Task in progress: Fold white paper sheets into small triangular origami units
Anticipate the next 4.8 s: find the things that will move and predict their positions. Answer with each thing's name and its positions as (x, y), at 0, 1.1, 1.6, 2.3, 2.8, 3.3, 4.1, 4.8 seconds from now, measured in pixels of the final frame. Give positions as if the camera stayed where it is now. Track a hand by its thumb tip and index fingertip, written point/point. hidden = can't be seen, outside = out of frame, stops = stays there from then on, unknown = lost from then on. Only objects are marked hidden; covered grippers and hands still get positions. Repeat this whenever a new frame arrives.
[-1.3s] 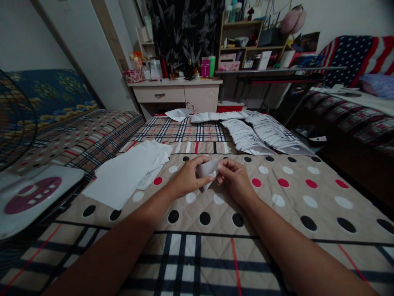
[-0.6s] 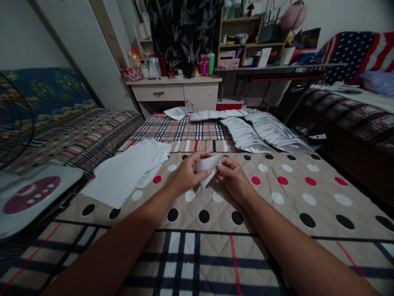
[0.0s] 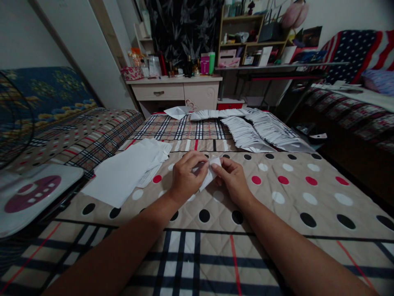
folded white paper: (211, 173) (205, 172) (214, 170) (212, 153) (215, 158) (212, 171) (210, 175) (210, 179)
left hand: (207, 163)/(209, 163) (212, 166)/(209, 166) (214, 169)/(212, 168) (199, 153)/(191, 149) (204, 156)/(205, 162) (215, 166)/(212, 154) (208, 160)/(209, 163) (215, 171)/(213, 158)
right hand: (212, 164)/(213, 169) (217, 162)/(214, 164) (223, 155)/(217, 154) (224, 160)/(221, 155) (229, 157)/(230, 161) (219, 162)/(219, 167) (212, 167)/(220, 175) (220, 161)/(222, 175)

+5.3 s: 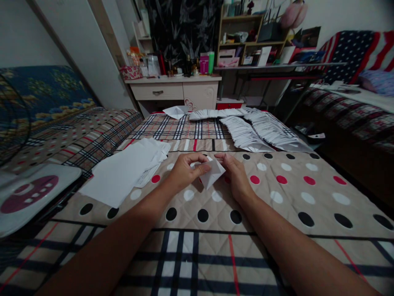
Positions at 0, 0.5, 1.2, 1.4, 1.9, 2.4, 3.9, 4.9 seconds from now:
folded white paper: (212, 172) (211, 168) (205, 160) (205, 159) (204, 167) (204, 170) (213, 170) (215, 169)
left hand: (213, 165)/(210, 168) (212, 164)/(207, 166) (204, 156)/(199, 157) (207, 160)/(202, 162) (205, 158)/(203, 158) (204, 158)/(201, 161) (218, 174)/(213, 163) (221, 186)/(214, 186)
right hand: (222, 156)/(216, 157) (216, 164)/(216, 158) (211, 165)/(212, 167) (213, 164)/(212, 168) (210, 166)/(214, 176) (211, 165)/(216, 172) (223, 160)/(224, 165) (224, 158)/(226, 163)

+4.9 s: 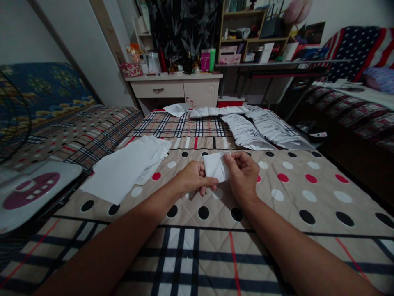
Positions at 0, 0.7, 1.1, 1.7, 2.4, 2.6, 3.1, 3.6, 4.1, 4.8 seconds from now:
folded white paper: (216, 167) (212, 180) (212, 183) (205, 171) (204, 173) (204, 172) stops
left hand: (223, 183)/(215, 183) (217, 166)/(207, 177) (211, 161)/(202, 177) (202, 154)/(195, 170) (205, 155)/(198, 169) (210, 164)/(204, 167) (203, 172)/(203, 157) (207, 178)/(206, 160) (201, 172)/(202, 166) (199, 170)/(202, 172)
right hand: (226, 155)/(228, 161) (216, 162)/(218, 168) (216, 161)/(218, 173) (206, 168)/(212, 169) (209, 166)/(212, 166) (210, 165)/(213, 163) (213, 171)/(216, 163) (214, 171)/(216, 163) (216, 170)/(215, 168) (221, 172)/(213, 173)

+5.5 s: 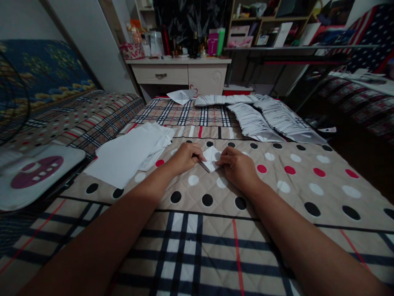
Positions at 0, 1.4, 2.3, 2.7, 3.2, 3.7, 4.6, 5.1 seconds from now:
folded white paper: (211, 160) (213, 156) (217, 147) (221, 151) (215, 160) (212, 159) (212, 170) (212, 171)
left hand: (200, 158)/(206, 163) (206, 154)/(201, 154) (223, 155)/(216, 155) (220, 154)/(221, 160) (207, 149)/(209, 148) (208, 159)/(208, 149) (203, 164)/(210, 170) (203, 165)/(209, 171)
right hand: (224, 164)/(217, 165) (218, 158)/(221, 160) (229, 145)/(227, 151) (220, 152)/(218, 145) (219, 153)/(224, 153) (217, 157)/(223, 158) (223, 168)/(215, 170) (224, 168)/(215, 171)

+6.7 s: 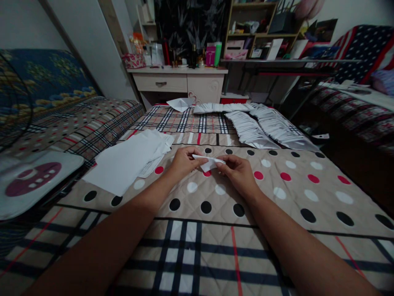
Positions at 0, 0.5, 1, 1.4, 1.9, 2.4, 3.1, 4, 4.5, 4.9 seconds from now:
folded white paper: (209, 164) (206, 163) (205, 165) (201, 163) (207, 152) (210, 164) (218, 168) (218, 169) stops
left hand: (211, 160)/(202, 159) (211, 159)/(204, 158) (206, 152)/(206, 158) (198, 144)/(199, 155) (210, 155)/(204, 163) (209, 159)/(203, 168) (218, 167)/(219, 160) (215, 179)/(217, 174) (217, 190)/(217, 181) (217, 183)/(219, 181)
right hand: (215, 163)/(215, 161) (213, 168)/(211, 171) (211, 167)/(210, 174) (208, 168)/(209, 177) (214, 159)/(214, 169) (216, 163)/(213, 172) (215, 167)/(214, 165) (217, 167)/(220, 171) (220, 167)/(221, 169) (221, 166)/(219, 173)

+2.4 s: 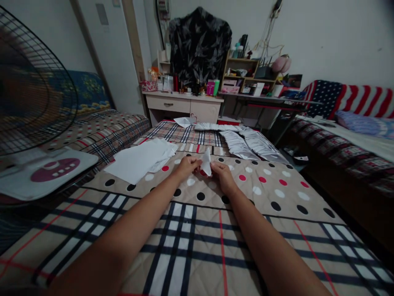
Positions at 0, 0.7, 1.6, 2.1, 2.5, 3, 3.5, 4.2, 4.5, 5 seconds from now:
folded white paper: (206, 164) (211, 167) (211, 169) (214, 172) (213, 170) (215, 168) (212, 167) (209, 169) (208, 166) (209, 164)
left hand: (205, 160)/(200, 168) (212, 165)/(213, 162) (209, 175)/(211, 172) (210, 185)/(210, 178) (210, 178)/(212, 176) (214, 181)/(215, 180) (217, 177)/(212, 179) (212, 164)/(210, 164) (209, 161)/(206, 161) (214, 171)/(210, 168)
right hand: (210, 162)/(208, 170) (210, 167)/(209, 166) (211, 168)/(213, 172) (214, 169)/(214, 172) (214, 168)/(213, 174) (213, 169)/(215, 175) (213, 168)/(214, 174) (214, 162)/(212, 164) (212, 161)/(210, 164) (212, 164)/(209, 158)

